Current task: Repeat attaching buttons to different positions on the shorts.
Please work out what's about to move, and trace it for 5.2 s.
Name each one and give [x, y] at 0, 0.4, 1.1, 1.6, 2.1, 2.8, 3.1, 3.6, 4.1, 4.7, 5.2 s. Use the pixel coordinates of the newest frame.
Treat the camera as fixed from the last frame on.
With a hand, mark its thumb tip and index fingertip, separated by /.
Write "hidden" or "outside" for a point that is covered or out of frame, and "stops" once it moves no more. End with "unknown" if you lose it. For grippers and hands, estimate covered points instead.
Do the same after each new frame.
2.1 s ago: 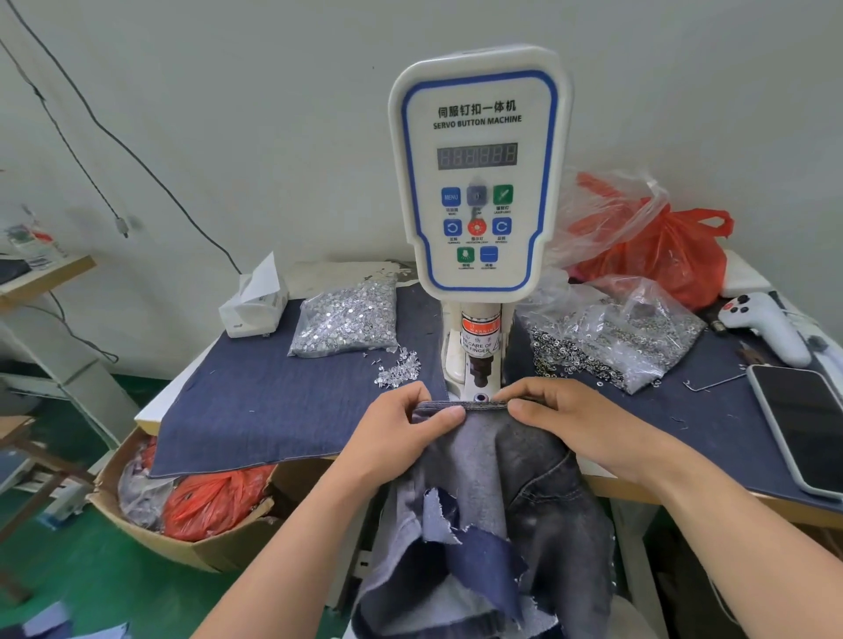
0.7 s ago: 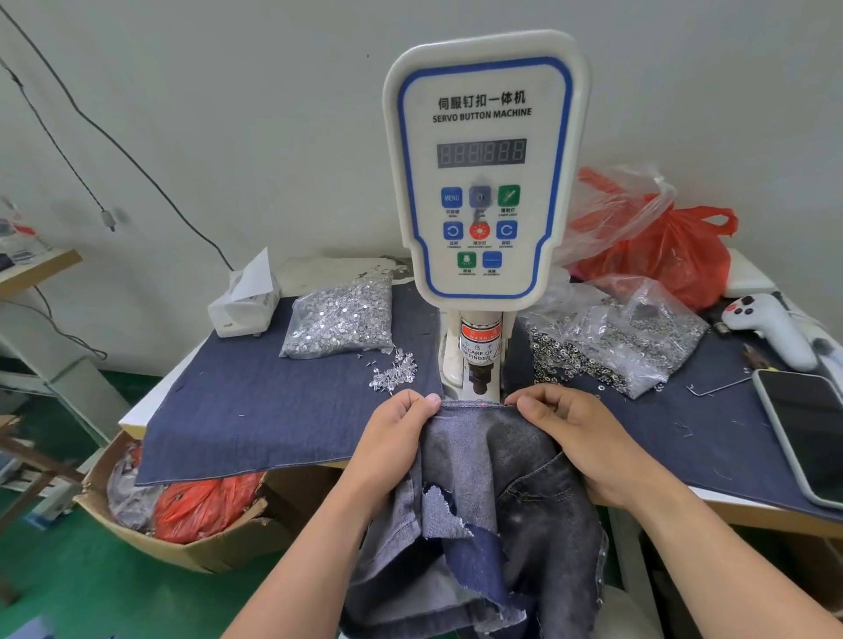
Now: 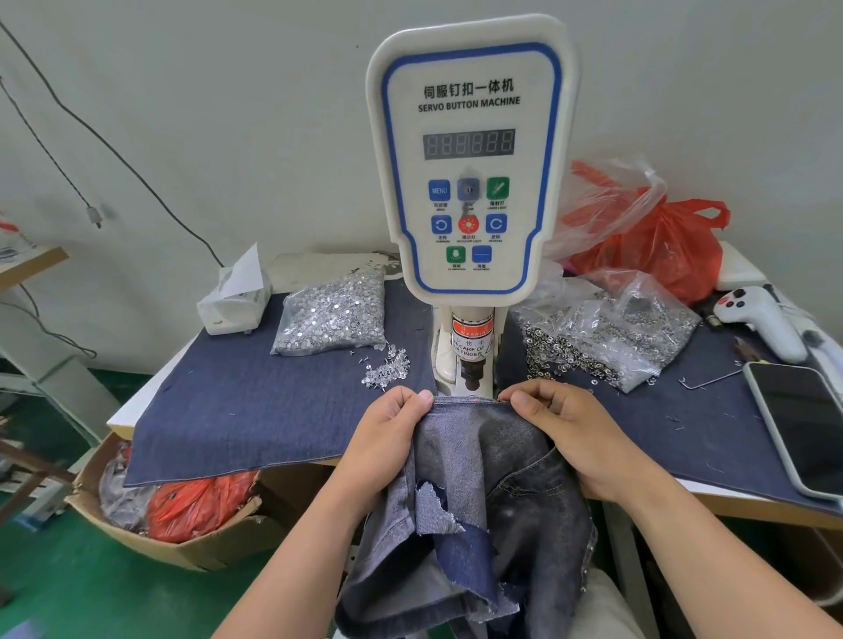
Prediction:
gray patched denim shorts: [469, 520] [469, 522] [470, 522] [466, 525] [458, 550] [435, 544] [422, 543] [412, 533] [414, 531] [411, 542] [433, 547]
left hand: [429, 389]/[424, 421] [430, 389]/[421, 419] [429, 388]/[419, 420] [413, 421]/[418, 427] [437, 437]/[442, 438] [426, 400]/[400, 437] [392, 387]/[378, 423] [374, 388]/[365, 379] [377, 387]/[381, 384] [410, 389]/[417, 382] [443, 397]/[444, 398]
right hand: [512, 395]/[497, 394] [511, 393]/[497, 394] [513, 391]/[497, 392] [515, 404]/[506, 406] [595, 389]/[604, 382] [587, 375]/[587, 386] [525, 369]/[528, 381] [474, 389]/[472, 399] [471, 389]/[468, 398] [471, 387]/[467, 398] [493, 401]/[485, 410]

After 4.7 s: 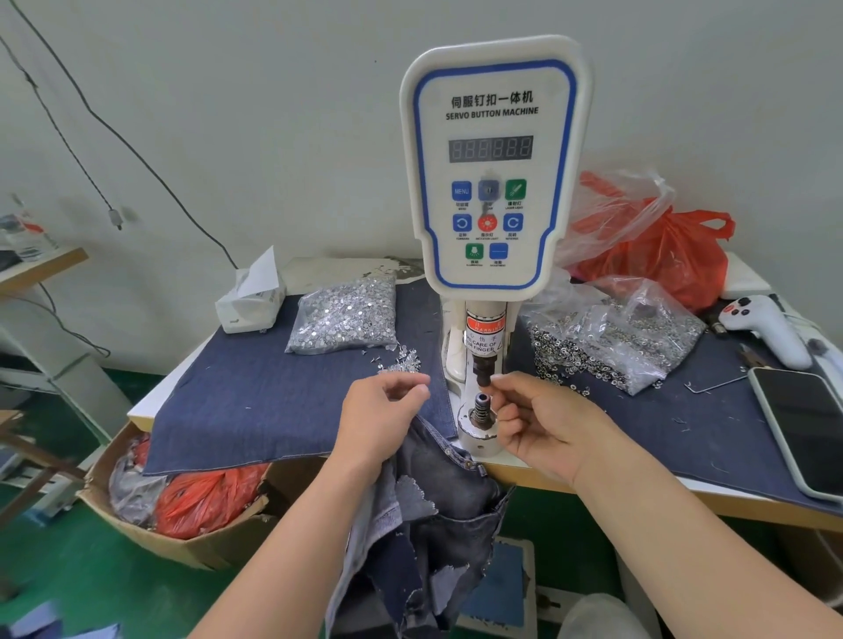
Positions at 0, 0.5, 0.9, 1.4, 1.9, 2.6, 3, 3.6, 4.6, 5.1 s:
gray patched denim shorts: [421, 534] [443, 538] [450, 549] [432, 543] [435, 544] [440, 543] [440, 539] [472, 548] [489, 515] [489, 517]
left hand: [422, 386]/[429, 379] [455, 394]/[455, 394] [471, 397]/[477, 406] [435, 386]/[455, 401] [436, 384]/[455, 397] [443, 373]/[455, 389] [441, 372]/[450, 386] [465, 436]/[447, 436] [446, 389]/[461, 414] [447, 390]/[458, 414]
right hand: [482, 384]/[478, 394] [504, 398]/[496, 406] [477, 415]/[477, 409] [489, 390]/[490, 393] [486, 393]/[487, 391] [466, 473]/[483, 454] [471, 485]/[485, 479] [494, 462]/[501, 462] [510, 396]/[497, 404] [510, 395]/[510, 389]

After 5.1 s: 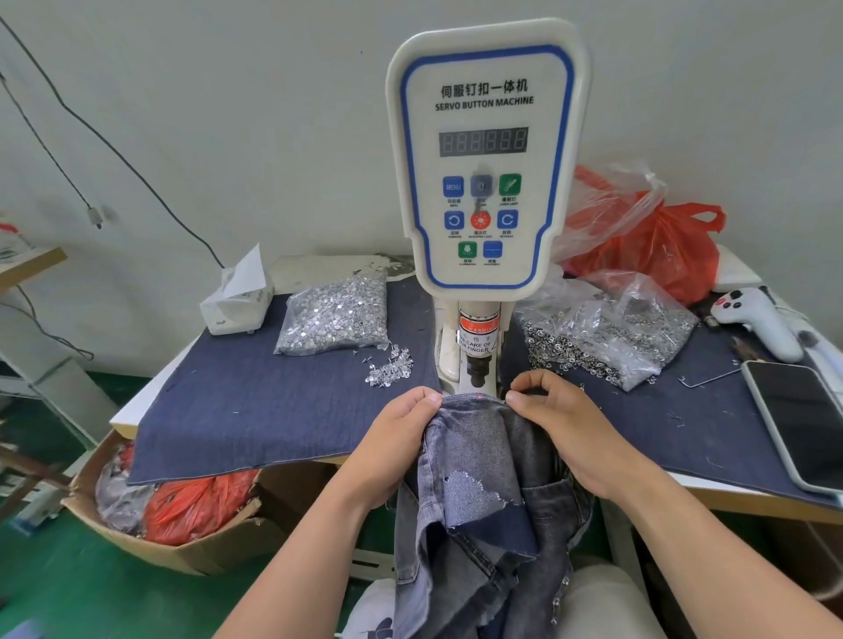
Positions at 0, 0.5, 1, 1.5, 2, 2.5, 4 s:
gray patched denim shorts: [486, 519] [487, 518] [487, 520] [485, 523] [489, 551] [467, 546] [432, 548]
left hand: [441, 391]/[453, 415] [439, 395]/[449, 418] [444, 397]/[451, 420] [442, 401]/[454, 423] [462, 423]/[476, 450] [455, 456]/[448, 445] [417, 459]/[436, 440]
right hand: [505, 394]/[505, 388] [505, 394]/[509, 387] [505, 395]/[511, 389] [517, 395]/[505, 400] [503, 441]/[505, 450] [485, 443]/[489, 447] [550, 371]/[548, 378]

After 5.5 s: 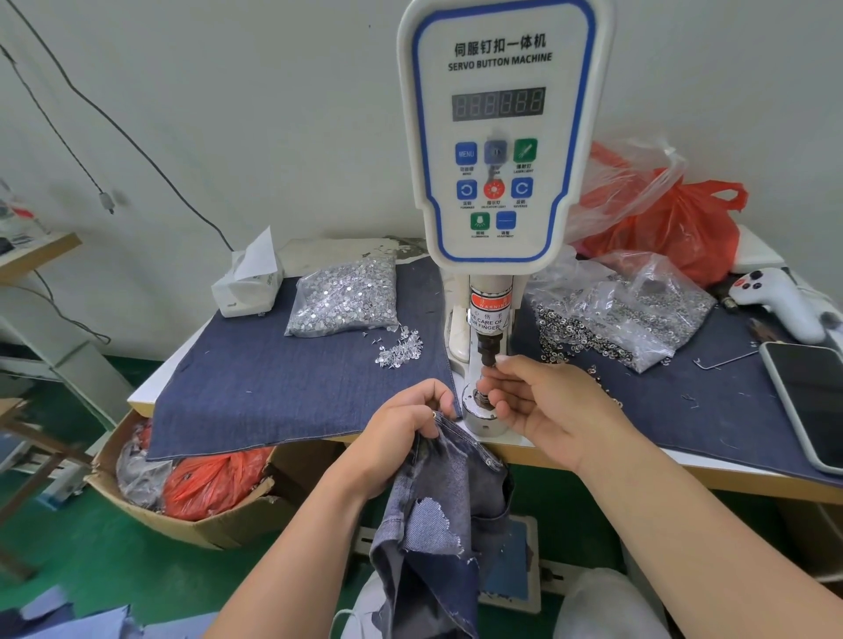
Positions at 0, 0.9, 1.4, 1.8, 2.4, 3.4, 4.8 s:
gray patched denim shorts: [441, 530] [440, 535] [469, 537] [506, 533] [518, 532] [521, 540] [523, 546]
left hand: [429, 437]/[447, 419] [430, 442]/[446, 409] [455, 450]/[457, 404] [440, 400]/[446, 406] [378, 353]/[378, 352] [486, 372]/[486, 375] [460, 356]/[470, 369]
right hand: [493, 362]/[482, 376] [478, 464]/[478, 444] [499, 453]/[506, 465] [513, 415]/[536, 441] [509, 415]/[524, 439] stops

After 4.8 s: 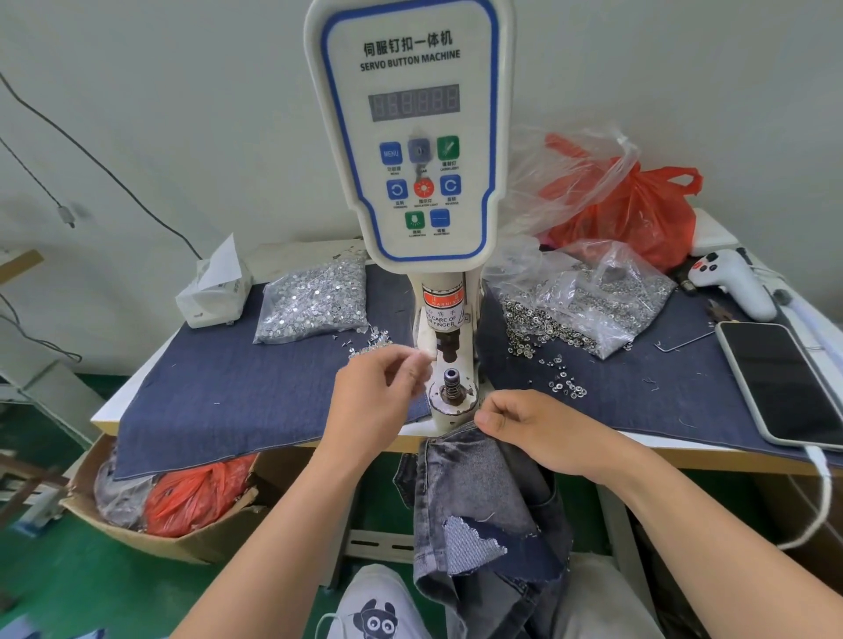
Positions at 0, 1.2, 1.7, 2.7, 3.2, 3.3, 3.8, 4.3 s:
gray patched denim shorts: [490, 538] [476, 491] [479, 489] [475, 486] [472, 486] [473, 485] [476, 491] [455, 528]
left hand: [422, 354]/[433, 366] [436, 375]/[437, 386] [423, 370]/[431, 392] [413, 380]/[411, 382] [415, 379]/[404, 383] [416, 378]/[404, 384] [415, 384]/[416, 381] [402, 427]/[408, 412]
right hand: [471, 412]/[494, 436] [475, 366]/[477, 390] [484, 366]/[479, 391] [485, 360]/[486, 390] [486, 360]/[489, 393] [486, 360]/[491, 392] [487, 372]/[485, 394] [489, 428]/[455, 421]

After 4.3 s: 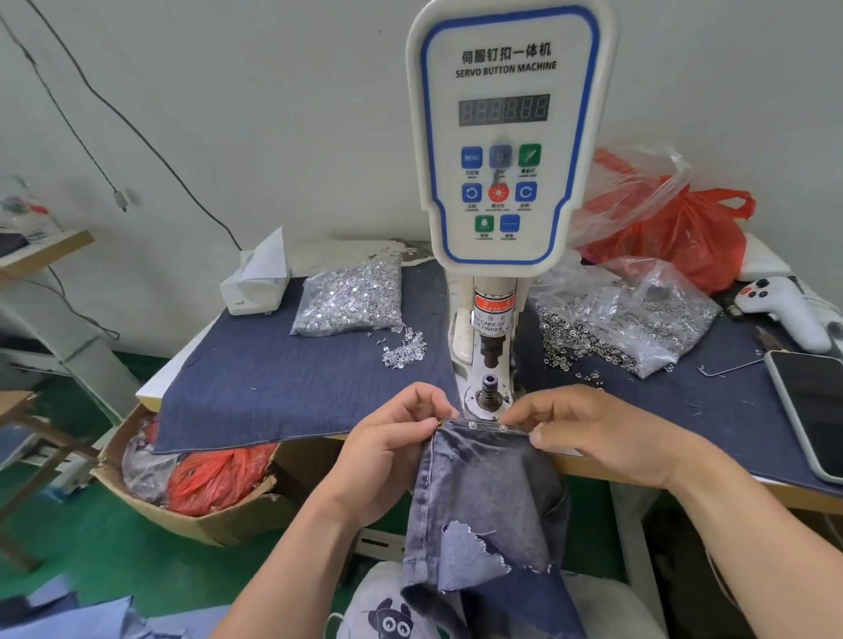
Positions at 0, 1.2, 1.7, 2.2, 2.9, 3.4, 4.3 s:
gray patched denim shorts: [490, 534] [525, 537] [505, 540] [502, 546] [541, 545] [540, 551] [463, 509]
left hand: [441, 428]/[449, 413] [453, 392]/[462, 408] [480, 463]/[466, 424] [482, 459]/[465, 451] [461, 435]/[479, 428] [504, 454]/[484, 480] [450, 408]/[419, 430]
right hand: [528, 437]/[494, 427] [525, 451]/[517, 436] [533, 405]/[496, 418] [520, 439]/[533, 439] [533, 490]/[548, 488] [514, 467]/[523, 483] [567, 367]/[572, 368]

